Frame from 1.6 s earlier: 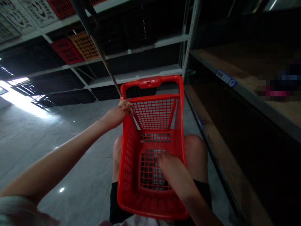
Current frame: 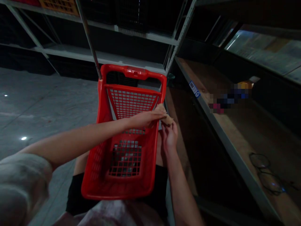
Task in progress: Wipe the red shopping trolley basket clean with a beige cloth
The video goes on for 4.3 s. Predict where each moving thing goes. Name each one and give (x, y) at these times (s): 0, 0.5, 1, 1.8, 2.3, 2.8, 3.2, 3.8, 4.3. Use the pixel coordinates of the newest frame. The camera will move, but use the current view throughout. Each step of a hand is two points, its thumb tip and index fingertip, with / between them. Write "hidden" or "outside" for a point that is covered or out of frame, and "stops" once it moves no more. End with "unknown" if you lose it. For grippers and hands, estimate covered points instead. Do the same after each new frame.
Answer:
red shopping trolley: (128, 129) (128, 126) (125, 133) (126, 128) (125, 128) (125, 122) (130, 108) (133, 103) (132, 101)
beige cloth: (164, 115) (156, 159) (147, 170) (114, 179) (114, 180) (132, 176) (113, 148) (148, 141) (162, 131)
left hand: (153, 121)/(167, 118) (142, 169)/(165, 170) (138, 189)/(157, 192) (99, 163)/(108, 158) (100, 165)/(106, 163) (104, 153)/(107, 153) (116, 127)/(118, 128) (126, 113)/(124, 115) (133, 110)/(131, 113)
right hand: (165, 126)/(170, 119) (167, 138)/(164, 130) (153, 181)/(145, 166) (98, 199)/(98, 180) (102, 199)/(104, 185) (144, 178)/(140, 173) (107, 151)/(114, 149) (134, 146)/(136, 144) (154, 135)/(152, 133)

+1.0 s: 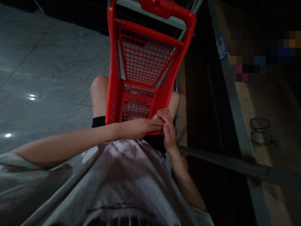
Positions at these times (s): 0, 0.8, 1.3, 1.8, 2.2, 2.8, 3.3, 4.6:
red shopping trolley: (142, 80) (142, 77) (142, 76) (142, 70) (146, 57) (148, 53) (147, 51) (135, 48)
beige cloth: (160, 117) (129, 121) (130, 122) (143, 124) (127, 99) (160, 98) (175, 89) (162, 74)
left hand: (150, 130)/(165, 132) (117, 106)/(124, 106) (119, 107)/(123, 108) (120, 100)/(122, 101) (129, 79)/(130, 81) (140, 65)/(135, 69) (147, 63)/(143, 68) (60, 6)/outside
right hand: (166, 123)/(158, 114) (118, 132)/(117, 120) (121, 132)/(121, 125) (153, 125)/(150, 122) (122, 101)/(127, 100) (146, 100)/(147, 99) (166, 92)/(164, 92) (164, 74)/(164, 79)

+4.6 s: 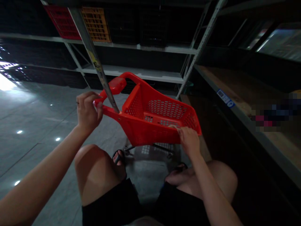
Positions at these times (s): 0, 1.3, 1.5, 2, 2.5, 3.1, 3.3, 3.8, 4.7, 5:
red shopping trolley: (150, 116) (158, 115) (158, 116) (156, 114) (156, 112) (159, 119) (156, 115) (157, 113) (157, 112) (159, 116)
beige cloth: (176, 127) (167, 118) (167, 123) (183, 108) (177, 120) (182, 124) (187, 118) (201, 112) (169, 115) (228, 121)
left hand: (105, 105)/(106, 100) (139, 116)/(138, 123) (138, 119)/(142, 124) (146, 119)/(149, 128) (161, 121)/(160, 128) (147, 108)/(149, 106) (142, 101)/(139, 103) (156, 113)/(151, 108) (139, 110)/(135, 118) (136, 114)/(140, 121)
right hand: (178, 129)/(178, 132) (166, 125)/(161, 117) (168, 131)/(163, 123) (192, 101)/(208, 84) (183, 114)/(180, 115) (197, 116)/(192, 118) (191, 112)/(189, 115) (195, 129)/(188, 121) (147, 130)/(143, 124) (204, 125)/(198, 117)

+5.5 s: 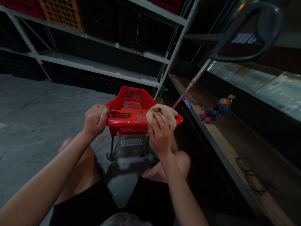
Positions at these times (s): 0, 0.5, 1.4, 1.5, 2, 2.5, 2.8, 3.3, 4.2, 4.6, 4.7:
red shopping trolley: (134, 114) (134, 114) (141, 117) (142, 118) (141, 117) (139, 115) (138, 116) (140, 114) (129, 115) (132, 115) (133, 113)
beige cloth: (161, 114) (170, 113) (175, 114) (175, 121) (152, 127) (172, 122) (157, 118) (176, 114) (156, 120) (168, 121) (171, 120)
left hand: (105, 110)/(108, 119) (98, 107)/(104, 117) (118, 120)/(122, 128) (119, 119)/(123, 127) (116, 118)/(119, 127) (116, 118)/(119, 127) (113, 118)/(117, 126) (123, 116)/(122, 126) (125, 115)/(125, 122) (111, 117)/(106, 122) (106, 118)/(99, 124)
right hand: (150, 126)/(148, 118) (179, 115)/(175, 112) (181, 129)/(179, 125) (172, 131)/(172, 127) (152, 128)/(155, 127) (174, 128)/(172, 117) (157, 131)/(153, 123) (181, 117)/(178, 109) (158, 137)/(153, 126) (172, 126)/(171, 117) (174, 122)/(172, 115)

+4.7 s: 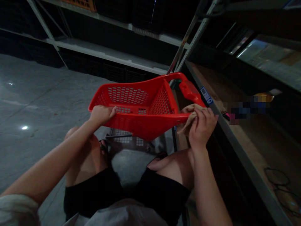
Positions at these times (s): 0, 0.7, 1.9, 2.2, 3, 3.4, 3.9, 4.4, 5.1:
red shopping trolley: (145, 105) (149, 104) (151, 102) (153, 104) (141, 102) (141, 103) (143, 102) (139, 102) (143, 106)
beige cloth: (189, 117) (169, 118) (135, 123) (140, 124) (156, 120) (175, 114) (173, 113) (166, 104) (175, 96)
left hand: (117, 108)/(110, 114) (129, 112)/(125, 116) (114, 111)/(114, 117) (113, 114)/(112, 119) (149, 104)/(147, 110) (147, 105)/(146, 111) (157, 101)/(159, 109) (141, 100)/(137, 109) (124, 97)/(125, 117)
right hand: (192, 119)/(191, 110) (172, 114)/(169, 110) (136, 116)/(136, 116) (141, 118)/(140, 118) (159, 112)/(156, 107) (191, 121)/(182, 112) (181, 121)/(174, 114) (182, 106)/(174, 101) (179, 115)/(175, 103)

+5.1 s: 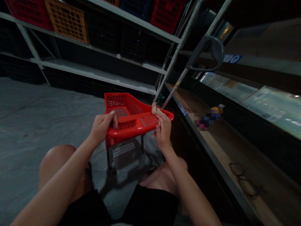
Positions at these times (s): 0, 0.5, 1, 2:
beige cloth: (156, 110) (166, 113) (160, 118) (144, 146)
left hand: (115, 112)/(116, 129) (120, 115)/(119, 131) (123, 121)/(130, 136) (141, 146)/(147, 134)
right hand: (159, 125)/(156, 116) (173, 109)/(166, 111) (153, 137)/(156, 124) (161, 123)/(155, 118)

